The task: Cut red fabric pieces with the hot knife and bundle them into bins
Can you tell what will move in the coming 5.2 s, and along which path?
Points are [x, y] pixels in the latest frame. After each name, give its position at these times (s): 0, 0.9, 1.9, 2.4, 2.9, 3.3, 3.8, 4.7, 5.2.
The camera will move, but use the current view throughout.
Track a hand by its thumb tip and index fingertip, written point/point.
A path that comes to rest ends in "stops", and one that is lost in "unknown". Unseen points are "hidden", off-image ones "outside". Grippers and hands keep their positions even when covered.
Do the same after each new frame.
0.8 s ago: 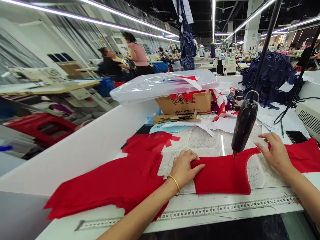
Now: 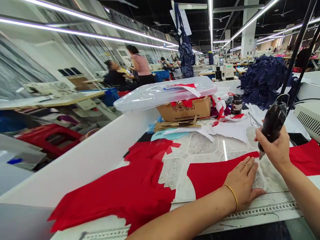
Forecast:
black hot knife: hidden [280, 121] [287, 122] [288, 127] [282, 140] [276, 145] [272, 154] [206, 176] [210, 179]
left hand: [268, 192]/[257, 164] [262, 182]/[255, 160] [250, 150]/[249, 149] [248, 141]/[247, 141] [248, 209]/[244, 177] [243, 216]/[243, 179] [213, 190]/[225, 172] [192, 190]/[207, 181] [192, 192]/[207, 181]

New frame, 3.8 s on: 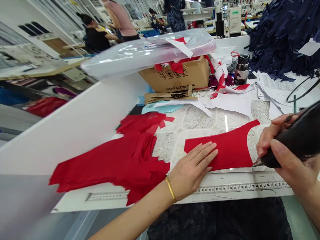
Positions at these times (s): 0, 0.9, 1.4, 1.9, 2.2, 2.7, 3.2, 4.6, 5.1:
black hot knife: [298, 137] [192, 161] [197, 166] [216, 161] [231, 160] [257, 163] [258, 160] [166, 113] [162, 124]
left hand: [208, 166]/[221, 150] [186, 164]/[202, 156] [186, 166]/[201, 157] [186, 167]/[202, 166] [184, 166]/[200, 164] [182, 166]/[200, 162] [177, 171]/[196, 163] [187, 179]/[196, 166] [190, 189]/[198, 179]
right hand: [271, 140]/[274, 125] [170, 164]/[181, 147] [179, 165]/[190, 146] [195, 159]/[209, 145] [216, 152]/[229, 138] [246, 151]/[261, 135] [249, 146]/[263, 130] [145, 126]/[157, 115] [144, 136]/[156, 122]

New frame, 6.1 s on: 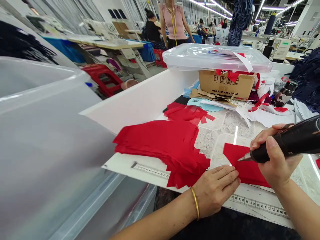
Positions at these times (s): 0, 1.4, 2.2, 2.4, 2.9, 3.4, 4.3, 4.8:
black hot knife: [291, 141] [305, 120] [314, 121] outside outside outside outside outside
left hand: [233, 188]/[240, 181] [255, 173]/[256, 163] [258, 175]/[261, 166] [265, 174]/[270, 166] [267, 175]/[272, 168] [267, 175]/[272, 167] [272, 172]/[279, 164] [270, 172]/[279, 164]
right hand: [264, 136]/[273, 128] [275, 120]/[279, 117] [285, 119]/[288, 117] [293, 121]/[297, 117] [295, 122]/[301, 119] [291, 122]/[295, 123] [314, 121]/[317, 121] [316, 121]/outside

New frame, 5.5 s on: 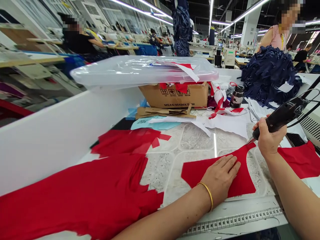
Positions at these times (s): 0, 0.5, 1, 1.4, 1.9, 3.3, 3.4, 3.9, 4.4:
black hot knife: [282, 116] [278, 112] [268, 136] stops
sheer red fabric piece: [213, 170] [227, 186] outside outside [49, 236] hidden hidden hidden hidden
red fabric piece: [301, 159] [301, 159] hidden hidden hidden [292, 170] [285, 178] [258, 192] [199, 239]
left hand: [231, 174]/[239, 165] [207, 180]/[202, 186] outside outside outside [264, 187]/[276, 176] [255, 184]/[262, 171] [231, 208]/[228, 211] outside
right hand: [259, 117]/[268, 118] [258, 117]/[272, 115] [207, 161]/[202, 156] [189, 153]/[193, 154] [139, 233]/outside [271, 196]/[270, 187] [265, 218]/[264, 207] [280, 166]/[274, 165] [243, 190]/[242, 193]

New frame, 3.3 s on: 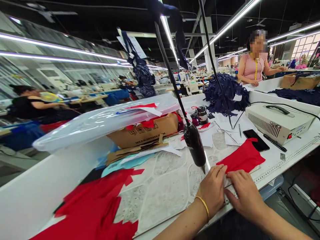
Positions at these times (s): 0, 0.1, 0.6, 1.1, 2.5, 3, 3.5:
red fabric piece: [242, 159] [238, 167] [223, 188] outside outside hidden hidden
left hand: [221, 180]/[229, 168] [216, 182]/[222, 169] [195, 209]/[192, 212] outside outside [111, 199]/[125, 189] [136, 142]/[140, 144]
right hand: [229, 186]/[227, 178] [222, 205]/[219, 196] [234, 159]/[231, 160] [204, 189]/[205, 193] [171, 222]/[173, 221] unknown

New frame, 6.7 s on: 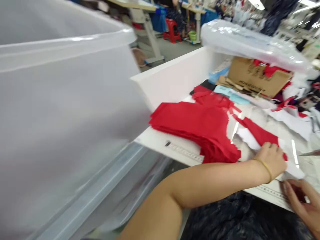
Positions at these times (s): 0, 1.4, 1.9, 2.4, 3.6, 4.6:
narrow red fabric piece: [260, 135] hidden hidden hidden outside [293, 155]
white paper pattern: [255, 143] [283, 172] [308, 113] [301, 114] stops
left hand: [282, 164]/[277, 162] [267, 164]/[268, 161] [288, 101]/[287, 103] [300, 152]/[286, 153] [269, 120]/[275, 122] [256, 159]/[264, 156]

